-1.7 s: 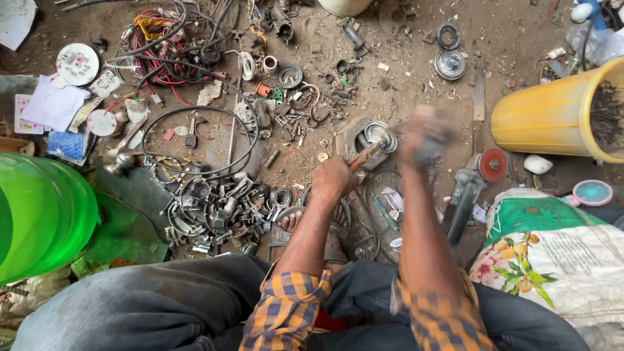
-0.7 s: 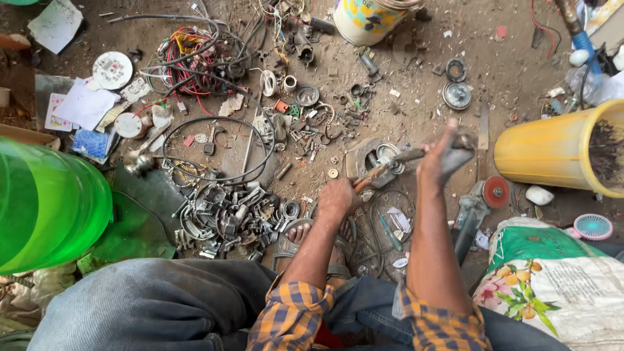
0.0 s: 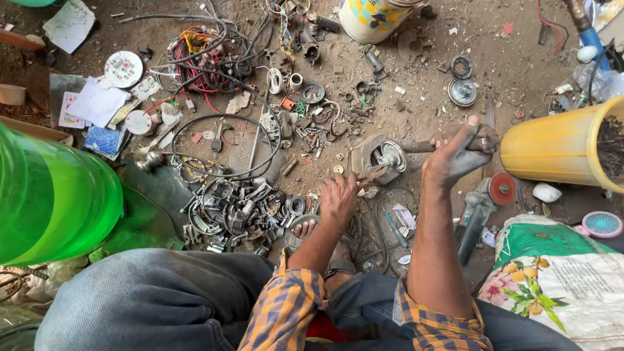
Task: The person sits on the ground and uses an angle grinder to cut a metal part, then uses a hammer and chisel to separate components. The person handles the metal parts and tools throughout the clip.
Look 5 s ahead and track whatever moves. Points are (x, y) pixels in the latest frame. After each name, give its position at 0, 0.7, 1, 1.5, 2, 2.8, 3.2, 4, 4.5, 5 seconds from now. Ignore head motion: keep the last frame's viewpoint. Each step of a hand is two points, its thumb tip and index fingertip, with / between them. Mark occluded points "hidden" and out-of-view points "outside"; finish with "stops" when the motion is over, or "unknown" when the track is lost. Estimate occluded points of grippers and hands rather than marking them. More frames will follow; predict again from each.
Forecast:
round metal disc with hub: (390, 156) (382, 155) (386, 162) (384, 163) (382, 170) (399, 123) (409, 148) (360, 205) stops
orange-handled pliers: (369, 175) (361, 179) (366, 182) (363, 183) (356, 190) (387, 178) (411, 221) (398, 245) (409, 230) (415, 236)
hammer with dark metal handle: (444, 145) (419, 149) (440, 151) (438, 165) (421, 190) (400, 246) stops
left hand: (360, 185)/(344, 180) (344, 186)/(341, 180) (346, 189)/(340, 184) (343, 188)/(338, 185) (355, 197)/(339, 193) (391, 201)/(389, 181) (413, 270)/(399, 236) (353, 190)/(359, 176) (345, 186)/(357, 173) (342, 187)/(368, 173)
right hand: (462, 124)/(459, 138) (426, 132)/(421, 143) (455, 131)/(447, 144) (463, 143)/(461, 153) (412, 181)/(419, 186) (398, 196)/(396, 177) (405, 203)/(399, 213) (403, 265)/(395, 232) (408, 260)/(420, 237) (426, 256)/(419, 238)

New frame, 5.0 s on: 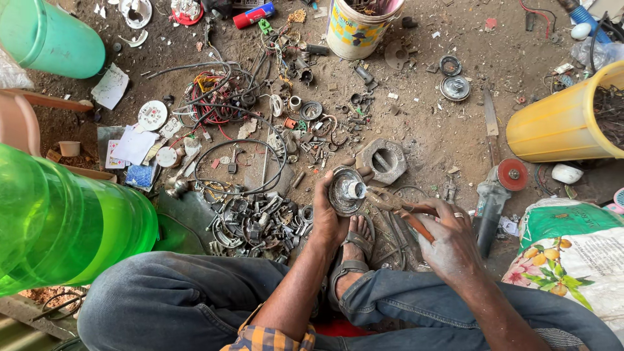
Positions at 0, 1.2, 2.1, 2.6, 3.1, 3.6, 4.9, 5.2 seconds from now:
round metal disc with hub: (347, 191) (427, 131) (396, 145) (382, 163) (447, 126) (382, 166) (389, 163) (389, 163)
orange-handled pliers: (405, 214) (456, 178) (427, 159) (404, 177) (462, 167) (406, 175) (379, 220) (387, 229)
left hand: (328, 174)/(353, 162) (295, 251)/(280, 202) (147, 234)/(185, 210) (160, 251)/(205, 226) (166, 233)/(203, 215) (177, 229)/(208, 214) (81, 238)/(118, 211) (156, 186)/(180, 185)
right hand: (418, 231)/(408, 214) (450, 191)/(454, 188) (432, 176)/(437, 171) (425, 196)/(425, 180) (464, 192)/(470, 187) (423, 198)/(428, 194) (385, 239)/(389, 233) (391, 193)/(410, 173)

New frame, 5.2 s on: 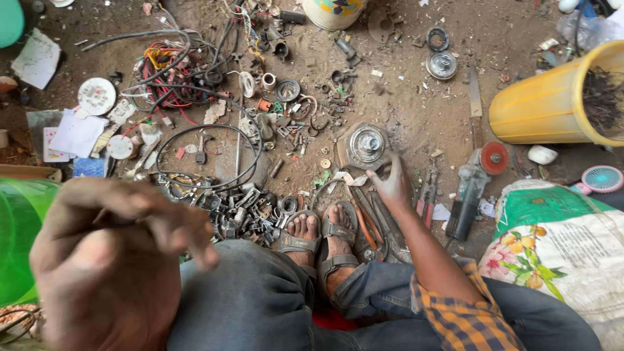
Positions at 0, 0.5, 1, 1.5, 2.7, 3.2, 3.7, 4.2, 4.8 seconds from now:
round metal disc with hub: (367, 144) (373, 148) (375, 147) (374, 153) (376, 151) (381, 153) (382, 157) (376, 150) (363, 142)
hammer with dark metal handle: (387, 222) (387, 222) (387, 222) (387, 222) (426, 192) (419, 156) (418, 158) (430, 185) (386, 192)
left hand: (99, 240)/(134, 229) (341, 193)/(345, 141) (372, 176)/(366, 118) (370, 173)/(370, 132) (377, 174)/(374, 129) (367, 155)/(376, 120) (373, 159)/(374, 127) (382, 173)/(370, 138) (348, 104)/(394, 104)
right hand: (370, 174)/(388, 154) (358, 161)/(396, 128) (386, 180)/(407, 167) (370, 166)/(397, 140) (439, 170)/(439, 176) (409, 125)/(405, 138) (408, 123)/(409, 126) (437, 165)/(432, 174) (373, 192)/(382, 171)

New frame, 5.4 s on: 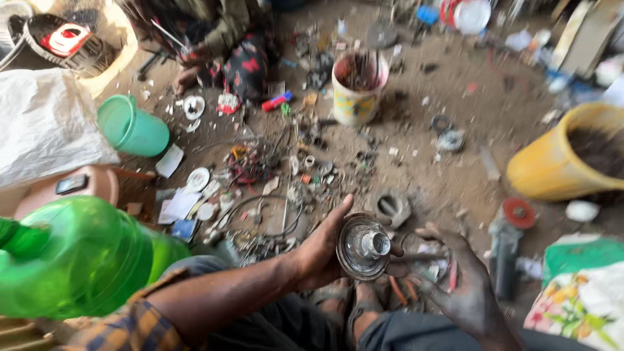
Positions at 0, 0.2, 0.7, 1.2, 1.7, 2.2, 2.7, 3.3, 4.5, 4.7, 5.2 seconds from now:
round metal disc with hub: (365, 246) (358, 266) (366, 287) (367, 292) (368, 292) (368, 297) (369, 297) (375, 293) (367, 262) (370, 263) (363, 222)
left hand: (348, 195)/(391, 228) (334, 225)/(378, 245) (338, 246)/(383, 279) (335, 249)/(375, 279) (336, 254)/(365, 275) (338, 255)/(368, 270) (338, 255)/(368, 273) (360, 266)/(378, 264) (370, 262)/(370, 244) (363, 239)/(378, 237) (340, 208)/(365, 209)
right hand: (414, 280)/(435, 228) (386, 308)/(397, 241) (382, 325)/(381, 243) (389, 319)/(378, 251) (383, 322)/(377, 251) (358, 336)/(392, 275) (357, 339)/(393, 269) (369, 343)/(378, 259) (360, 303)/(377, 242) (360, 288)/(375, 235) (511, 264)/(522, 227)

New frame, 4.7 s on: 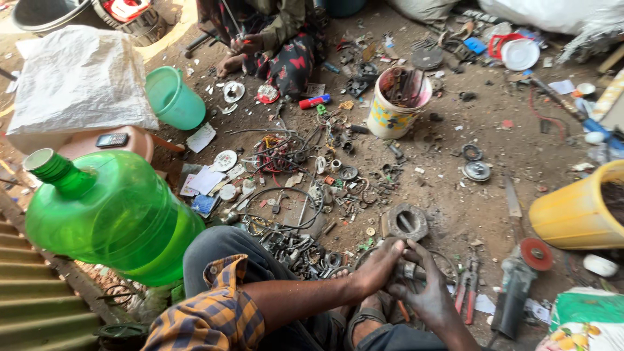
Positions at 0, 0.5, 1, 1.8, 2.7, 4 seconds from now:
round metal disc with hub: (402, 265) (394, 225) (387, 247) (420, 214) (424, 206) (404, 197)
left hand: (400, 240)/(411, 242) (373, 208)/(397, 213) (376, 233)/(380, 236) (401, 222)/(394, 199) (371, 234)/(368, 246) (363, 227)/(360, 232)
right hand: (387, 287)/(408, 239) (557, 290)/(575, 255) (436, 300)/(440, 288) (422, 277)/(428, 270) (403, 220)/(434, 190) (421, 250)/(451, 233)

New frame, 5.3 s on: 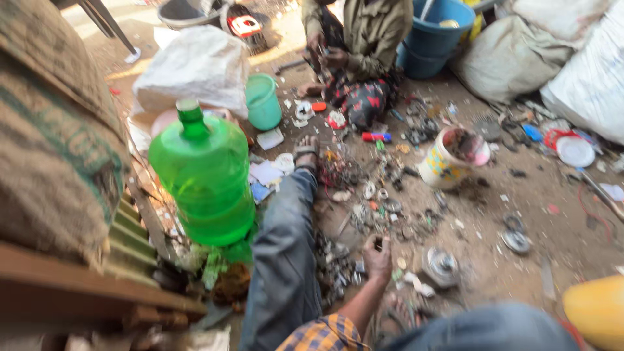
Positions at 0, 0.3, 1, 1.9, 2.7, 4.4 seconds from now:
round metal disc with hub: (442, 264) (442, 264) (442, 264) (449, 306) (443, 319) (443, 319)
hammer with dark metal handle: outside outside outside outside outside (466, 314)
left hand: (387, 232)/(385, 237) (366, 161)/(345, 163) (338, 201)/(338, 192) (334, 203)/(330, 195) (330, 186)/(325, 177) (449, 241)/(451, 242)

